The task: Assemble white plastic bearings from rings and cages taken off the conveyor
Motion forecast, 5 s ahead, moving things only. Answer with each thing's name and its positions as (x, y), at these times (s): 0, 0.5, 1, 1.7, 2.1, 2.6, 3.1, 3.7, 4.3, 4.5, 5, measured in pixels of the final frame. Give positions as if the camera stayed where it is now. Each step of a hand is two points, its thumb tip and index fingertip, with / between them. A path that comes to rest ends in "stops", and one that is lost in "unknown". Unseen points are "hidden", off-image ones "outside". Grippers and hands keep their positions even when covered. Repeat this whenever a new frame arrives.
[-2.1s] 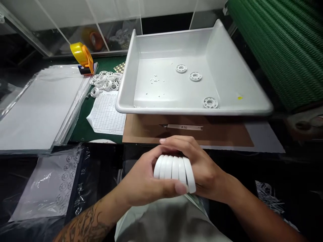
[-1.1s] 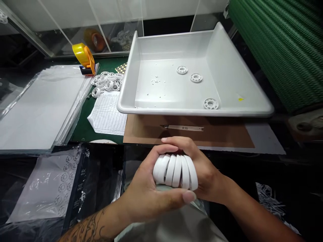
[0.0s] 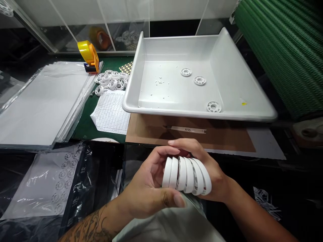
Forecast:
stack of white plastic bearing rings: (186, 175) (181, 175) (171, 174) (158, 168) (161, 169) (161, 168) (159, 165) (163, 169) (160, 164) (159, 165) (159, 167)
left hand: (192, 204)/(178, 154) (172, 189)/(176, 156) (188, 202)/(169, 158) (155, 169)/(161, 153) (160, 174)/(164, 155) (161, 171)/(166, 152) (157, 160)/(165, 152) (168, 174)/(168, 156) (151, 164)/(167, 152) (148, 167)/(166, 152) (152, 173)/(166, 152)
right hand: (179, 182)/(172, 150) (173, 180)/(171, 146) (164, 183)/(160, 146) (191, 178)/(186, 176) (184, 191)/(177, 188) (177, 186)/(171, 175) (209, 170)/(197, 162) (175, 181)/(173, 180) (193, 180)/(185, 174) (178, 178)/(179, 173) (178, 174)/(177, 171)

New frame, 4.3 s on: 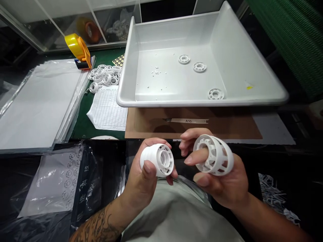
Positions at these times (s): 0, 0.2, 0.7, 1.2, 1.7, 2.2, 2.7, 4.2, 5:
stack of white plastic bearing rings: (157, 160) (157, 161) (158, 163) (156, 168) (156, 172) (158, 178) (200, 177) (207, 146) hidden
left hand: (146, 160)/(166, 146) (144, 164)/(165, 146) (147, 171)/(165, 146) (173, 197)/(163, 149) (177, 213)/(162, 153) (175, 223)/(167, 158) (168, 209)/(167, 153) (129, 147)/(167, 147) unknown
right hand: (194, 175)/(186, 168) (178, 172)/(179, 168) (178, 169)/(177, 166) (176, 177)/(176, 170) (177, 179)/(180, 178) (181, 190)/(179, 181) (183, 197)/(178, 177) (209, 164)/(196, 152) unknown

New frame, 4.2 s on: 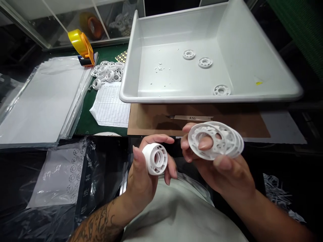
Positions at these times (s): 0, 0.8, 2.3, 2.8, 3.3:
stack of white plastic bearing rings: (215, 141) hidden (167, 165) (139, 162) (162, 159)

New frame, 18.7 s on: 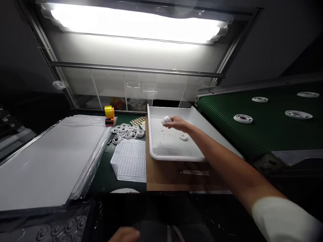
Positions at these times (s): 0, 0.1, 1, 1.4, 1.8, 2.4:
bunch of white plastic bearing rings: (167, 122) (172, 137) (175, 185) (174, 183) (177, 188) (178, 197)
right hand: (159, 126)/(163, 128) (165, 144)/(167, 142) (195, 180)/(169, 179) (187, 175)/(167, 174) (183, 179)/(168, 181) (180, 205)/(166, 204)

